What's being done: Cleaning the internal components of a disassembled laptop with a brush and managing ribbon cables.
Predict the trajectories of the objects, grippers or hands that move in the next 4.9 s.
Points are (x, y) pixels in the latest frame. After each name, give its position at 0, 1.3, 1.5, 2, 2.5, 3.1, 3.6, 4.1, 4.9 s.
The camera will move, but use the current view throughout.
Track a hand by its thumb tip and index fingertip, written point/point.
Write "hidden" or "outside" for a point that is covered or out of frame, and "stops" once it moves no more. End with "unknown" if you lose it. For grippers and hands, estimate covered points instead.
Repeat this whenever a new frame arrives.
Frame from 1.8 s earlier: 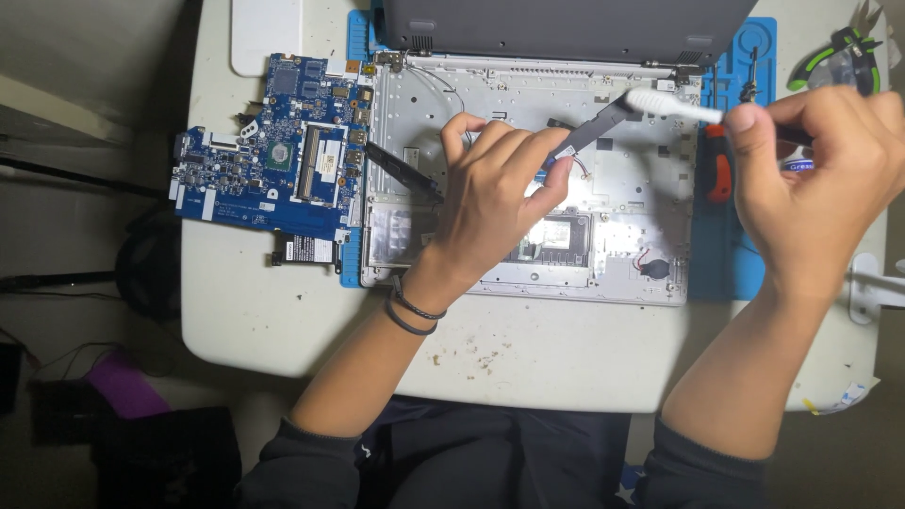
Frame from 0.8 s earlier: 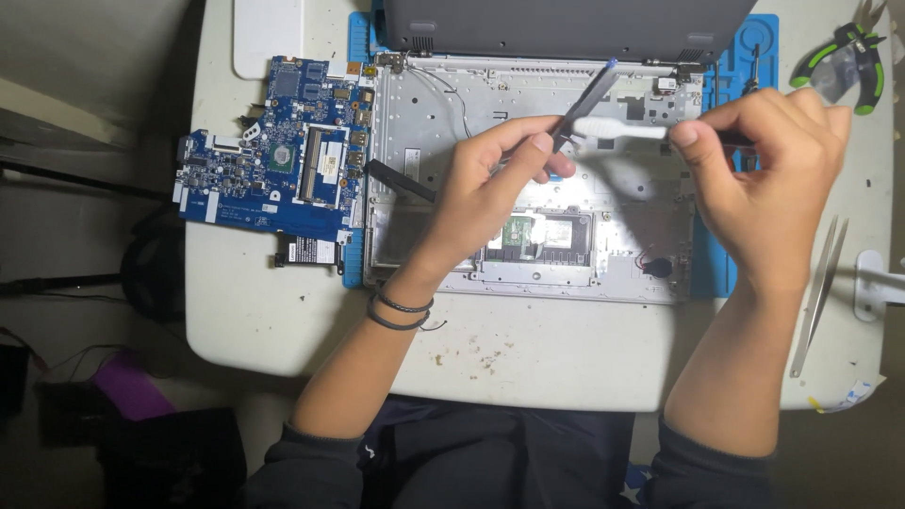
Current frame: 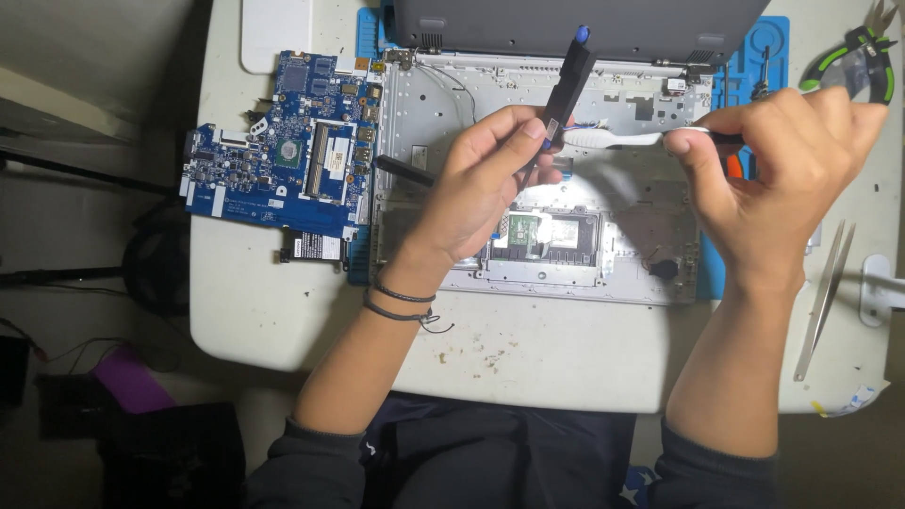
white and black toothbrush: (653, 139) (674, 114) (661, 115) (685, 112) (686, 107) (618, 153) (666, 117) (658, 118) (612, 109)
black laptop speaker with blue grommets: (564, 95) (572, 95) (580, 98) (584, 118) (568, 106) (556, 103) (547, 104) (558, 131) (630, 160)
left hand: (539, 132)/(553, 136) (547, 143)/(555, 127) (550, 145)/(563, 132) (556, 156)/(584, 144) (542, 144)/(589, 133) (536, 137)/(580, 104) (529, 146)/(562, 137) (533, 174)/(611, 162) (589, 186)/(617, 136)
right hand: (671, 125)/(707, 149) (685, 104)/(724, 136) (672, 106)/(709, 139) (721, 97)/(724, 132) (701, 100)/(716, 142) (644, 132)/(667, 159) (687, 102)/(706, 143) (679, 107)/(688, 142) (721, 110)/(671, 93)

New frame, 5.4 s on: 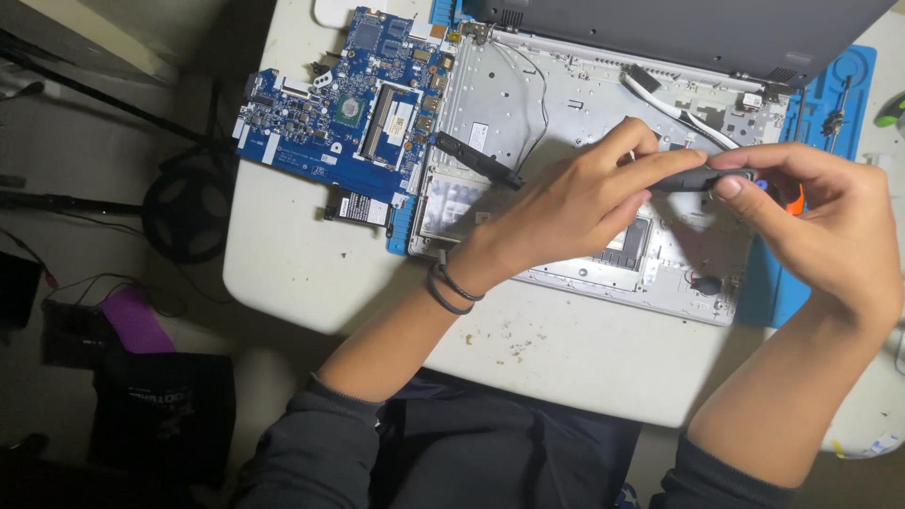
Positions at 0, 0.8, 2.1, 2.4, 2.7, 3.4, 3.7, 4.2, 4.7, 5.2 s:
black laptop speaker with blue grommets: (696, 180) (702, 197) (757, 173) (767, 181) (766, 182) (765, 182) (768, 182) (774, 175) (781, 173) (785, 172)
black laptop speaker with blue grommets: (477, 160) (506, 167) (541, 160) (545, 139) (544, 134) (544, 136) (539, 141) (541, 144) (535, 151) (546, 143)
left hand: (638, 185)/(691, 152) (475, 168)/(507, 164) (545, 173)/(558, 148) (548, 155)/(558, 133) (544, 149)/(556, 124) (548, 150)/(563, 128) (540, 154)/(558, 127) (547, 160)/(557, 138) (552, 157)/(555, 143) (548, 154)/(559, 131)
right hand: (720, 182)/(723, 160) (701, 214)/(694, 183) (732, 186)/(754, 160) (747, 179)/(740, 175) (749, 193)/(739, 172) (747, 192)/(748, 180) (749, 191)/(751, 169) (744, 184)/(761, 161) (751, 176)/(768, 160) (755, 174)/(772, 161)

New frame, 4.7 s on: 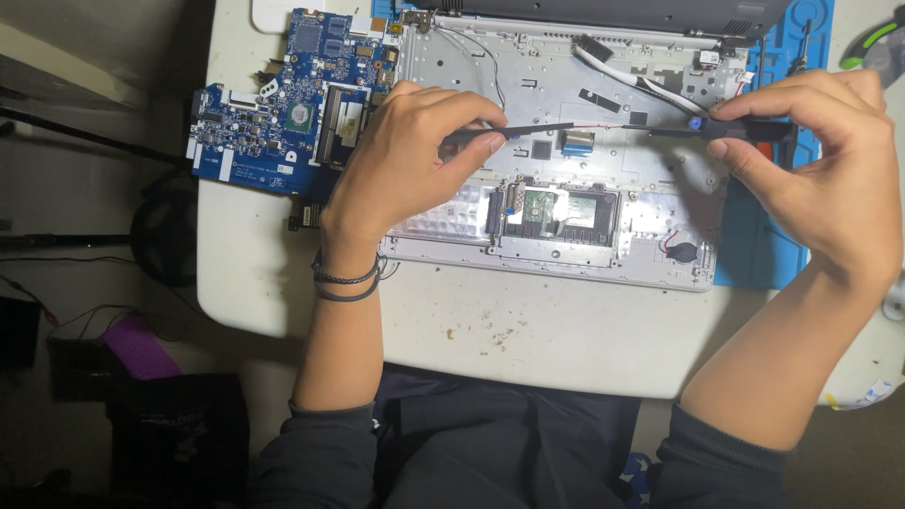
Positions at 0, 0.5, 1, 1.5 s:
black laptop speaker with blue grommets: (470, 139) (477, 129) (474, 118) (473, 118)
left hand: (499, 142)/(501, 127) (494, 138)/(500, 114) (494, 125)/(497, 108) (489, 129)/(493, 107)
right hand: (709, 137)/(723, 119) (712, 134)/(727, 119) (723, 127)/(733, 102) (710, 133)/(719, 105)

